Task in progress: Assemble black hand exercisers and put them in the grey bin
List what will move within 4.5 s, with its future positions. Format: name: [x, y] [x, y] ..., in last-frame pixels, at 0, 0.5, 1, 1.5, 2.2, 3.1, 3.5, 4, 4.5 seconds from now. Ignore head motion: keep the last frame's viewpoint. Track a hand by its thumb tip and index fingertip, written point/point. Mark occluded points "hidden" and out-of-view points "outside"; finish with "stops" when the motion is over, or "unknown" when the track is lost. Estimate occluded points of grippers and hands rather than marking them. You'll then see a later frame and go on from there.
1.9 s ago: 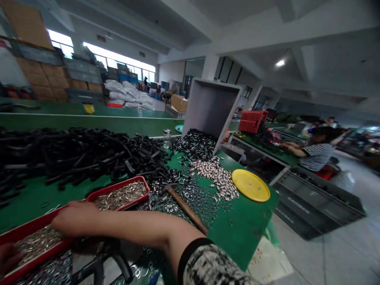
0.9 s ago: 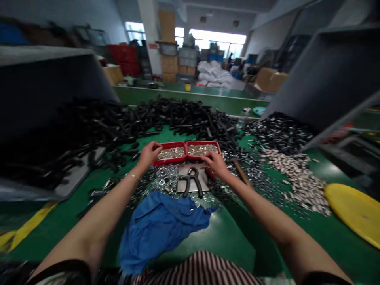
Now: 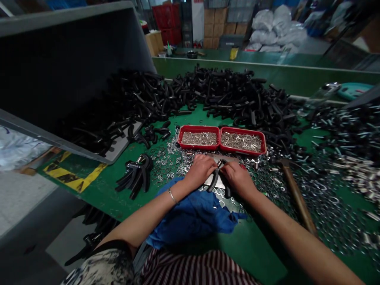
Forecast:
wooden-handled hammer: [294, 190] [294, 190] [292, 181] [257, 184] [243, 177] [250, 182] stops
left hand: [218, 168]/[216, 168] [220, 170]/[218, 170] [219, 173]/[220, 169] [193, 138]/[193, 139] [203, 138]/[204, 139] [222, 159]/[221, 160] [223, 158]/[223, 159] stops
right hand: [222, 171]/[222, 171] [238, 175]/[232, 169] [291, 186]/[293, 187] [265, 194]/[264, 195] [247, 186]/[247, 191] [252, 188]/[246, 192] [251, 189]/[246, 192] [251, 189]/[246, 195] [252, 189]/[248, 195]

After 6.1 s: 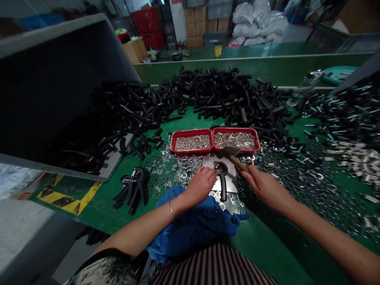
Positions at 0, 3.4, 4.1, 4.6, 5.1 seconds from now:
wooden-handled hammer: [240, 165] [293, 199] stops
black exerciser handle with spring mount: hidden [223, 190] [198, 171] [182, 159] [214, 172]
small metal spring: hidden [226, 171] [234, 175] [239, 178] [227, 179]
left hand: [217, 180]/[219, 175] [222, 200]/[222, 188] [176, 171]/[176, 169] [191, 160]/[190, 157] [224, 180]/[222, 172]
right hand: [246, 171]/[247, 176] [230, 176]/[231, 170] unknown

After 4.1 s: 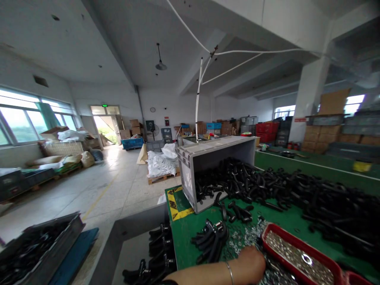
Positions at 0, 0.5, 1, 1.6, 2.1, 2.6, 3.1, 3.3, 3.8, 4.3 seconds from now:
black exerciser handle with spring mount: outside [286, 268] outside outside outside outside outside outside outside outside
small metal spring: outside outside outside outside outside outside outside [311, 266] outside outside
left hand: [261, 273]/[262, 270] [303, 284]/[297, 278] outside outside outside outside outside [312, 276]/[309, 278] outside outside

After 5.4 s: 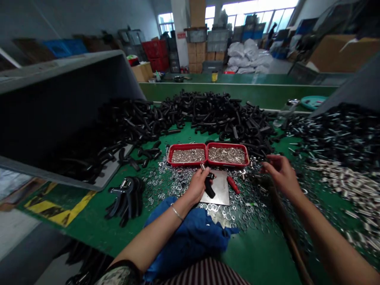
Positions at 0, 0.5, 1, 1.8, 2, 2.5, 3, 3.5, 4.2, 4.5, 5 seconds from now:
wooden-handled hammer: [281, 211] [281, 211] [281, 211] [281, 211] [281, 211] [281, 211] [278, 201] [285, 208] [251, 195] [242, 189] [246, 182]
small metal spring: [203, 167] [201, 171] [205, 172] [210, 184] [206, 181] [213, 175] [218, 180] stops
left hand: [209, 168]/[208, 172] [208, 173]/[210, 176] [210, 177]/[209, 179] [215, 183]/[215, 183] [211, 180]/[211, 180] [215, 179]/[213, 181] [213, 154]/[215, 156] [212, 162]/[216, 161] [211, 177]/[211, 177] [215, 188]/[213, 174] [214, 194]/[211, 173]
right hand: [261, 163]/[265, 158] [217, 189]/[218, 187] [212, 187]/[216, 194] [218, 184]/[214, 200] [215, 189]/[215, 198] [211, 192]/[213, 188] [270, 197]/[267, 195] [272, 196]/[274, 190] [248, 199]/[246, 198] [243, 195]/[239, 190] [243, 186]/[242, 191]

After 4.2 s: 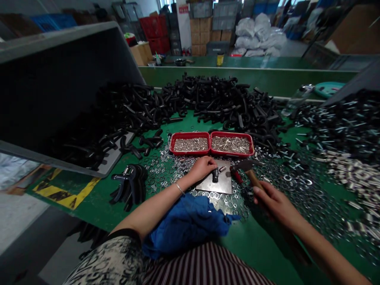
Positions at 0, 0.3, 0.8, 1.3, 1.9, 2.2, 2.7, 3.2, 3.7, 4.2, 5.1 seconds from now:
wooden-handled hammer: [256, 185] [247, 179] [251, 172] [275, 192] stops
black exerciser handle with spring mount: [214, 175] [213, 173] [214, 174] [224, 187] [229, 191] [231, 192] [228, 198] [225, 201] [226, 198] [219, 188] [217, 180]
black curved exerciser handle: hidden hidden hidden hidden hidden [226, 114] [210, 180] [213, 180] [216, 178] [216, 167] [208, 172]
small metal spring: [222, 169] [221, 170] [221, 170] [237, 178] [242, 182] [244, 184] [236, 188] hidden hidden hidden hidden
left hand: [216, 166]/[215, 167] [219, 178]/[217, 163] [219, 183]/[216, 162] [227, 197]/[223, 168] [220, 132]/[225, 131] [222, 118]/[229, 113] [217, 180]/[217, 175] [219, 175]/[220, 184] [219, 179]/[217, 177] [226, 181]/[219, 172] [223, 141]/[224, 141]
right hand: [254, 189]/[251, 188] [248, 184]/[245, 180] [250, 176]/[247, 181] [235, 182]/[234, 178] unknown

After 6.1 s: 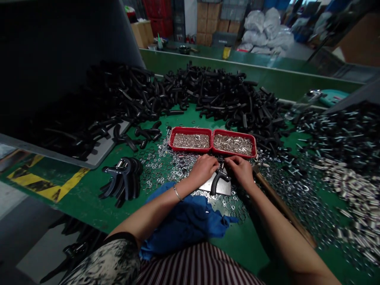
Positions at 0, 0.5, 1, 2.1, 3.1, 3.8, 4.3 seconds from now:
wooden-handled hammer: [274, 198] [274, 198] hidden [246, 176] [273, 180] [278, 192] [278, 192]
black exerciser handle with spring mount: [217, 180] [217, 180] [217, 180] [222, 180] [207, 173] [209, 178] [208, 179]
black curved exerciser handle: [216, 168] [219, 167] [218, 165] [216, 167] [218, 176] [221, 178] [221, 180]
red-handled screwdriver: [239, 175] [239, 175] [239, 175] [239, 175] [239, 175] [244, 158] [237, 158]
left hand: [219, 167]/[218, 167] [220, 168]/[219, 169] [217, 166]/[213, 168] [219, 182]/[223, 171] [210, 172]/[204, 158] [214, 176]/[214, 165] [214, 177]/[214, 165]
right hand: [228, 159]/[227, 161] [226, 159]/[225, 161] [242, 167]/[240, 160] [251, 181]/[245, 175] [260, 175]/[258, 173] [237, 158]/[236, 158] [228, 158]/[230, 160]

